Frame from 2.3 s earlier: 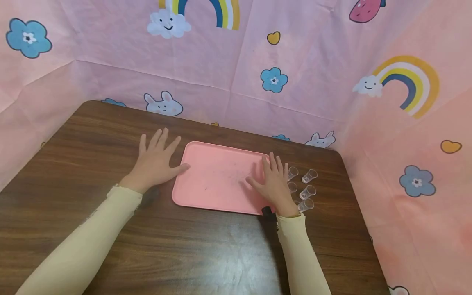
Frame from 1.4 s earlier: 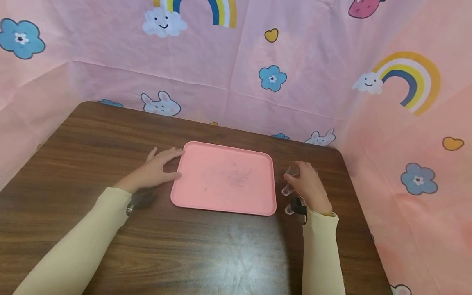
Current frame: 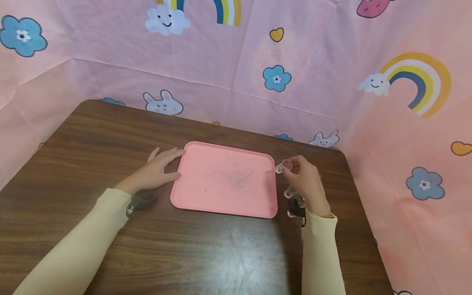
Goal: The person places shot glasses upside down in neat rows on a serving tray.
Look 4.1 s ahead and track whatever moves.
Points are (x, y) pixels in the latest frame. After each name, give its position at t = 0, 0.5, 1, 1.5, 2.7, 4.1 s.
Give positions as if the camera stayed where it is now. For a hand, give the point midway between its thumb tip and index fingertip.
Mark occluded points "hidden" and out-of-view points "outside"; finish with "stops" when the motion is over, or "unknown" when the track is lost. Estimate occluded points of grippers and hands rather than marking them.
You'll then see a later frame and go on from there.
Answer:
clear shot glass: (283, 167) (271, 166) (267, 166) (264, 171) (271, 166) (267, 176)
right hand: (278, 167) (265, 165) (257, 166) (247, 171) (259, 164) (255, 175)

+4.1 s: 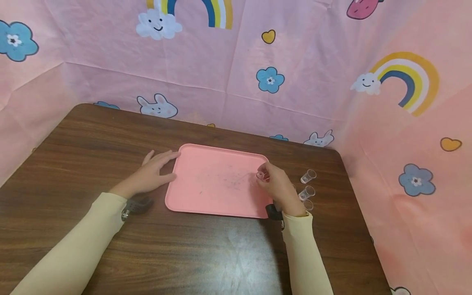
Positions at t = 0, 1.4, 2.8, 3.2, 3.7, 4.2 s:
clear shot glass: (262, 176) (252, 175) stops
clear shot glass: (308, 176) (307, 176) (273, 167) (270, 179) (265, 182) (257, 182)
right hand: (251, 176) (303, 175) (267, 167) (263, 174) (258, 178) (251, 180)

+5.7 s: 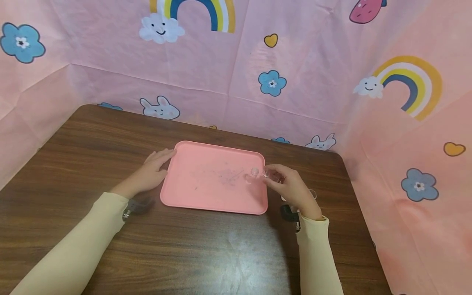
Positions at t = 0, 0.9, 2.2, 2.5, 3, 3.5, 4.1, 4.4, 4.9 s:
clear shot glass: (268, 175) (262, 176) (254, 190) (253, 191) (250, 193) stops
clear shot glass: (312, 194) (312, 194) (312, 194) (312, 194) (312, 194) (308, 196) (306, 196) (309, 193) (305, 179)
right hand: (256, 176) (250, 177) (244, 190) (245, 189) (305, 180) (304, 195) (300, 195) (302, 193) (299, 180)

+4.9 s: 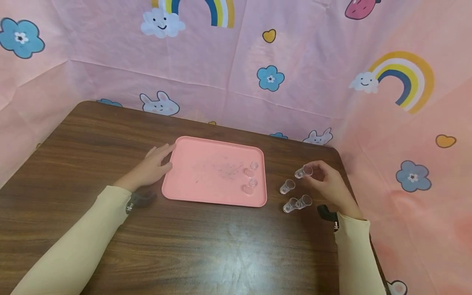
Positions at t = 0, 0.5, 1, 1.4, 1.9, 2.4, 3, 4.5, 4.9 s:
clear shot glass: (303, 172) (274, 158) (263, 151) (260, 148) (256, 149) (264, 142) (261, 147) (253, 155) (251, 154)
right hand: (297, 173) (269, 159) (256, 153) (251, 150) (246, 151) (254, 142) (254, 143) (249, 152) (275, 159)

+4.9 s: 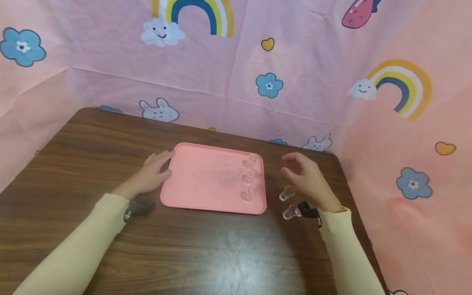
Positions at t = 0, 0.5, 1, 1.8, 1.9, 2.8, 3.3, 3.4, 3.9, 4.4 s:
clear shot glass: (287, 193) (287, 193) (286, 194) (283, 194) (282, 194) (230, 174) (208, 172) (205, 173) (198, 172) (199, 173)
right hand: (274, 165) (282, 187) (281, 193) (277, 193) (277, 192) (227, 173) (203, 171) (200, 172) (192, 173) (189, 176)

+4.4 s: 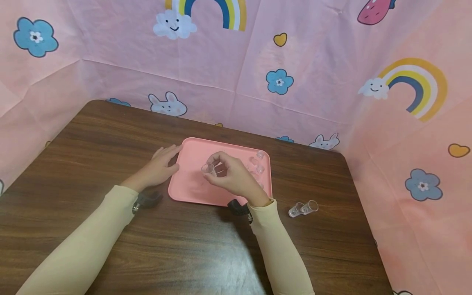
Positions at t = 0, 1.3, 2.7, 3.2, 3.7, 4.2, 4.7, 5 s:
clear shot glass: (209, 169) (211, 171) (204, 180) stops
right hand: (199, 172) (200, 174) (195, 181) (201, 180) (282, 188) (295, 207) (291, 208) (291, 209)

